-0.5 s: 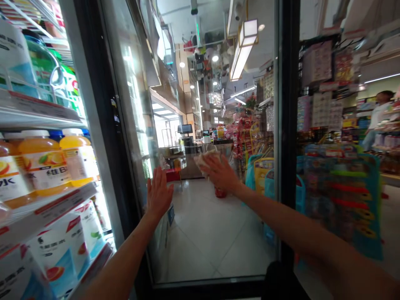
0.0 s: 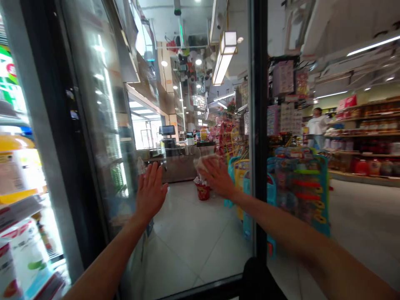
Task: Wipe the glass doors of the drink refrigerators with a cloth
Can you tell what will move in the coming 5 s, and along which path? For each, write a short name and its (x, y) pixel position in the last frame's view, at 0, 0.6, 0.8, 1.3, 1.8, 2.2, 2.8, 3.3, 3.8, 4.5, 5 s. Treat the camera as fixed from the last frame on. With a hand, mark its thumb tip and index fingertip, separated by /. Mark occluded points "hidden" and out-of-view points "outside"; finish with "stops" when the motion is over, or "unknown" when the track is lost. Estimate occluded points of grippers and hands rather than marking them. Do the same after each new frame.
beige cleaning cloth: (207, 165) (241, 137) (221, 149) (228, 122) (193, 139) (185, 131) (138, 146) (111, 128) (133, 140) (219, 134) (220, 169)
left hand: (166, 183)/(161, 166) (170, 181)/(161, 164) (169, 174)/(158, 157) (167, 164)/(154, 148) (162, 159)/(149, 144) (151, 157)/(136, 143) (126, 164)/(111, 150) (88, 170)/(79, 151) (95, 168)/(88, 149) (172, 168)/(167, 151) (193, 176)/(192, 159)
right hand: (209, 176)/(199, 167) (229, 154)/(229, 140) (219, 159)/(214, 146) (217, 142)/(216, 126) (199, 145)/(189, 132) (185, 145)/(173, 133) (147, 150)/(131, 141) (109, 153)/(96, 146) (138, 165)/(123, 157) (215, 152)/(209, 139) (224, 172)/(213, 165)

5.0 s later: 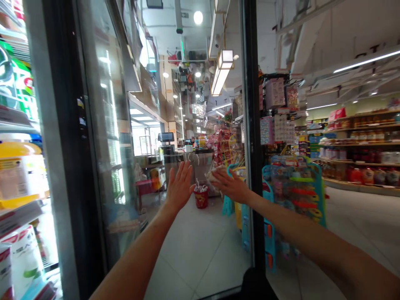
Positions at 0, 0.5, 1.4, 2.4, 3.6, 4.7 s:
beige cleaning cloth: (217, 175) (243, 164) (214, 144) (164, 145) (163, 167) (222, 175)
left hand: (191, 182)/(191, 165) (188, 184)/(186, 168) (174, 185)/(167, 169) (141, 185)/(125, 169) (142, 201)/(128, 179) (198, 203)/(195, 183)
right hand: (221, 178)/(211, 171) (235, 177)/(232, 165) (209, 170)/(202, 158) (166, 170)/(153, 160) (167, 184)/(154, 179) (224, 188)/(216, 179)

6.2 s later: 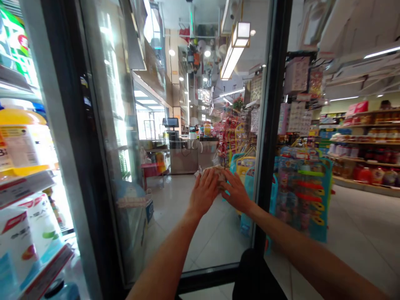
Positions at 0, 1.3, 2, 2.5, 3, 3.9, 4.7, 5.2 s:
beige cleaning cloth: (211, 174) (153, 167) (158, 169) (179, 173) (196, 176) (162, 186) (169, 170) (204, 151)
left hand: (218, 188)/(218, 174) (165, 176)/(162, 163) (165, 180)/(160, 167) (181, 182)/(182, 168) (194, 182)/(201, 169) (169, 194)/(163, 182) (181, 179)/(175, 165) (214, 166)/(217, 152)
right hand: (222, 188)/(217, 184) (227, 177)/(229, 162) (217, 178)/(212, 163) (216, 180)/(210, 165) (217, 181)/(210, 167) (221, 184)/(215, 169) (236, 180)/(233, 165) (247, 176)/(245, 159)

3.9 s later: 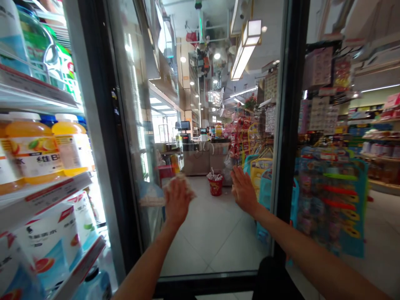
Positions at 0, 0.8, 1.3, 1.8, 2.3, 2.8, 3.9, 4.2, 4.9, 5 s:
beige cleaning cloth: (179, 187) (186, 172) (219, 153) (198, 142) (160, 142) (152, 152) (158, 181) (182, 187) (149, 205) (162, 198)
left hand: (186, 195)/(180, 183) (197, 180)/(191, 167) (230, 168)/(232, 154) (211, 151)/(206, 136) (173, 145)/(160, 133) (168, 154)/(156, 144) (170, 184)/(161, 174) (187, 195)/(186, 181) (161, 208)/(145, 199) (174, 203)/(162, 192)
right hand: (236, 186)/(230, 171) (252, 182)/(249, 166) (264, 178)/(262, 160) (267, 175)/(263, 157) (240, 162)/(233, 146) (231, 165)/(221, 150) (227, 179)/(216, 166) (228, 184)/(217, 171) (233, 189)/(221, 176) (232, 189)/(221, 176)

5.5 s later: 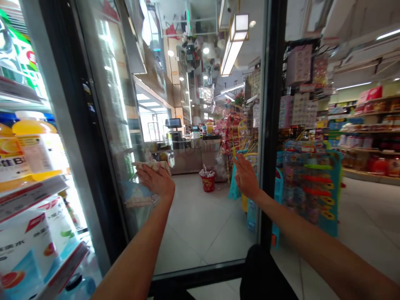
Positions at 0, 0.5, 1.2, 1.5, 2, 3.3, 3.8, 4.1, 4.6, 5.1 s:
beige cleaning cloth: (154, 169) (200, 159) (254, 142) (202, 169) (205, 176) (236, 121) (247, 160) (207, 179) (206, 195) (208, 184)
left hand: (162, 167)/(145, 163) (205, 169)/(202, 153) (181, 177)/(168, 160) (182, 177)/(168, 160) (182, 180)/(169, 161) (181, 180)/(169, 163) (183, 185)/(172, 168) (184, 192)/(175, 174) (181, 196)/(176, 178) (175, 196)/(169, 179)
right hand: (237, 173)/(230, 157) (223, 176)/(213, 162) (238, 155)/(239, 140) (205, 182)/(194, 173) (210, 190)/(199, 180) (225, 137)/(224, 121) (231, 171)/(231, 156) (214, 195)/(202, 184) (211, 209)/(199, 198) (215, 196)/(204, 186)

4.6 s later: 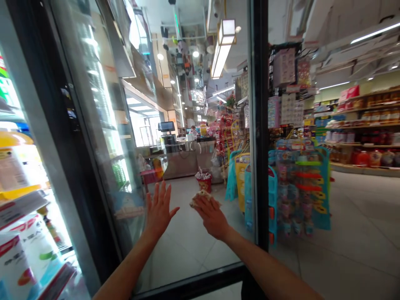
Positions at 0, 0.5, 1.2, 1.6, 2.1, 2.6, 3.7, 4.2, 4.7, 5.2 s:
beige cleaning cloth: (202, 200) (203, 189) (201, 148) (179, 143) (158, 130) (134, 112) (155, 205) (182, 191) (202, 193) (219, 190)
left hand: (176, 202)/(170, 185) (170, 203)/(163, 185) (157, 204)/(145, 186) (148, 201)/(134, 182) (136, 199)/(123, 181) (113, 194)/(96, 176) (130, 212)/(123, 190) (161, 194)/(153, 173) (172, 187)/(165, 167) unknown
right hand: (208, 214)/(195, 204) (211, 200)/(199, 191) (195, 170)/(188, 159) (180, 164)/(168, 153) (164, 152)/(149, 144) (140, 135)/(122, 126) (165, 216)/(153, 214) (186, 197)/(175, 196) (207, 193)/(196, 192) (225, 192)/(213, 191)

